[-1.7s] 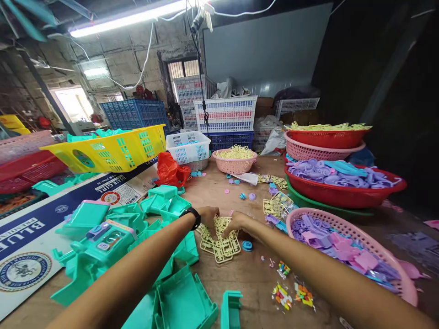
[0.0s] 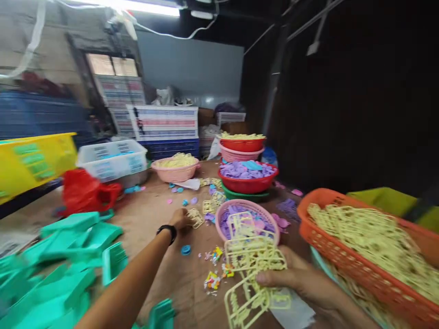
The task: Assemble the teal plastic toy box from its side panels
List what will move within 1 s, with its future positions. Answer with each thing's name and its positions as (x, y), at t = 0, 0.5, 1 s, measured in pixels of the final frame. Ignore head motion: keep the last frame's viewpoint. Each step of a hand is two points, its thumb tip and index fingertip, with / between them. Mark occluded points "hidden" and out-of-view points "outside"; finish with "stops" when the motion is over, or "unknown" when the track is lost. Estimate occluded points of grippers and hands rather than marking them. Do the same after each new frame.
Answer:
bunch of pale yellow plastic sprue frames: (252, 270) (287, 287) outside
small pale yellow plastic sprue frame: (182, 231) (210, 206) hidden
right hand: (258, 284)/(245, 257) (306, 314)/(269, 260) outside/(411, 296)

